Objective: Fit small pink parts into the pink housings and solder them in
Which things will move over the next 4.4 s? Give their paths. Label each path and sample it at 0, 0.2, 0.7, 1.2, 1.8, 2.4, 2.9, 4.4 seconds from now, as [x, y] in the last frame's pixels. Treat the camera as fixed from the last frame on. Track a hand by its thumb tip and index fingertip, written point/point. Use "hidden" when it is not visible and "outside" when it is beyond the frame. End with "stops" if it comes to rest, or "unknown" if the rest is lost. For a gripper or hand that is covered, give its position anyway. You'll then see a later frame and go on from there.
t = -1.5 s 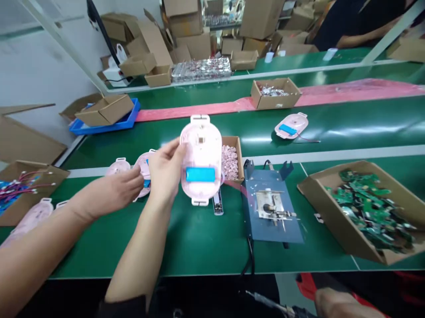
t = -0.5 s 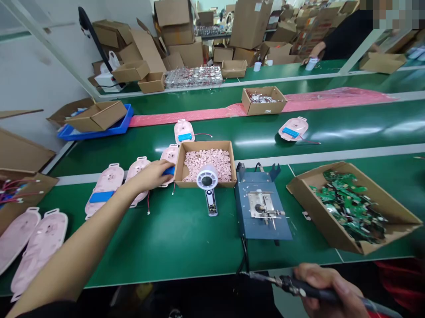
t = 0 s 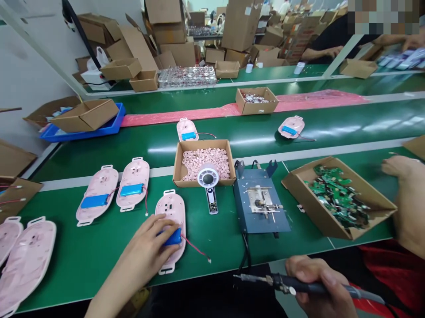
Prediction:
soldering iron: [296, 284] [297, 281] [296, 280] [276, 285] [277, 279] [296, 279] [269, 284] outside
pink housing with blue battery: [170, 230] [171, 228] [171, 228] [171, 228] [171, 228] [169, 221] [214, 270] outside
small pink plastic part: hidden hidden [167, 160] [168, 207] [167, 208] hidden hidden [204, 295]
left hand: [176, 236]/[180, 224] [186, 169]/[183, 171] [168, 166]/[168, 166] [165, 205]/[170, 204] [168, 209]/[170, 206] [170, 204]/[167, 198] [220, 253]/[221, 232] [206, 298]/[211, 266]
right hand: [325, 275]/[302, 280] [326, 272]/[303, 279] [324, 273]/[301, 278] [302, 268]/[281, 278] [298, 265]/[279, 275] [296, 263]/[277, 271] [329, 295]/[268, 284] outside

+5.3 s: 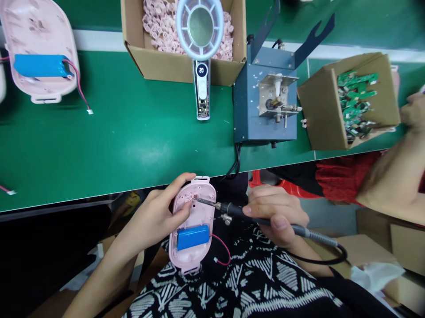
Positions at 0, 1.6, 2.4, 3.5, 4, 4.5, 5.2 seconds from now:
soldering iron: [247, 215] [329, 159] [316, 186] [276, 192] [265, 185] [265, 181] [256, 185]
pink housing with blue battery: [40, 46] hidden [91, 84] [143, 139] stops
right hand: [271, 221]/[245, 215] [367, 152]/[344, 156] outside/[355, 163] [300, 176]/[276, 188] [290, 168]/[268, 181] [291, 166]/[269, 178] [284, 166]/[263, 180]

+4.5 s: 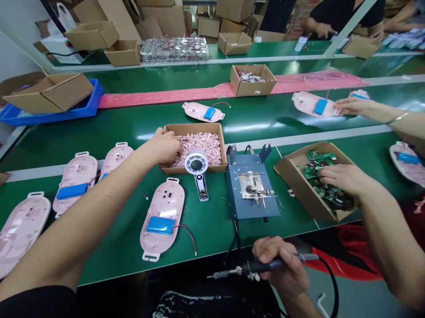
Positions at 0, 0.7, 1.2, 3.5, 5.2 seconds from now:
soldering iron: [260, 266] [252, 270] [250, 264] [254, 312] [314, 262]
pink housing with blue battery: [163, 218] [163, 218] [163, 218] outside [193, 287]
small pink plastic part: hidden [165, 195] [165, 195] [200, 287] [184, 262]
right hand: [280, 249]/[262, 262] [273, 248]/[256, 265] [269, 246]/[251, 260] outside/[257, 317] [355, 255]/[325, 259]

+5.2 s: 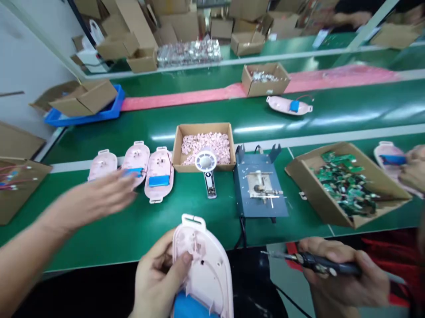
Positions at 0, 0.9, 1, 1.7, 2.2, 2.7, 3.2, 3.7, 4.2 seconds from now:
soldering iron: [322, 264] [314, 259] [290, 250] [274, 254] [281, 247] [282, 250] [280, 246] [276, 252] [280, 242]
pink housing with blue battery: [201, 276] [240, 118] stops
pink housing with blue battery: [159, 174] [158, 178] [159, 176] [165, 216] stops
left hand: [186, 249]/[181, 231] [160, 169]/[161, 164] [161, 185]/[162, 177] [196, 149]/[191, 143] [185, 137]/[183, 141] [192, 142]/[197, 146] [198, 144]/[199, 146] [200, 140]/[201, 143] [208, 139]/[206, 140]
right hand: [369, 262]/[334, 261] [366, 252]/[323, 241] [337, 238]/[300, 233] [304, 239]/[279, 251] [304, 229]/[284, 243] [303, 234]/[284, 246] [302, 228]/[284, 241] [298, 235]/[280, 249] [302, 227]/[285, 239]

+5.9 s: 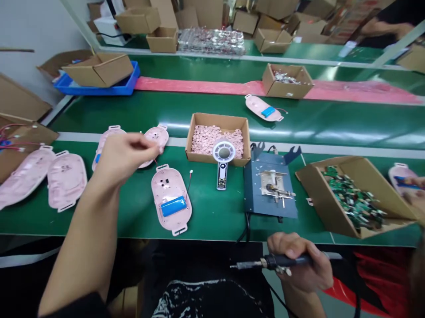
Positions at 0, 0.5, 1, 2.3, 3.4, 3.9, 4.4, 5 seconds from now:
soldering iron: [284, 261] [268, 248] [271, 244] [275, 246] [278, 294] [254, 297] [252, 293] [250, 290]
pink housing with blue battery: [171, 200] [171, 200] [171, 200] [173, 197] [205, 297] stops
small pink plastic part: [160, 147] [157, 185] [166, 181] [163, 183] [197, 260] [200, 264] stops
left hand: [163, 148]/[159, 149] [155, 185]/[154, 185] [167, 183]/[166, 183] [163, 184]/[161, 183] [201, 263]/[214, 248] [201, 265]/[217, 257] stops
right hand: [309, 244]/[290, 256] [293, 230]/[272, 244] [294, 226]/[274, 240] [298, 231]/[278, 243] [335, 317]/[282, 291] [272, 314]/[252, 304] unknown

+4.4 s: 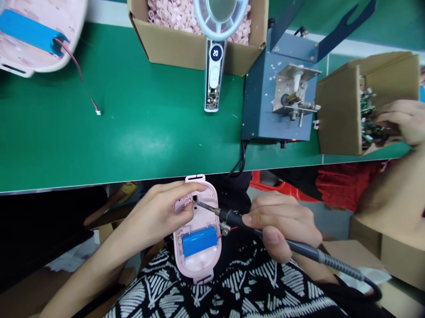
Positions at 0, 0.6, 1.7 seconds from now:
soldering iron: [252, 225] [249, 221] [246, 217]

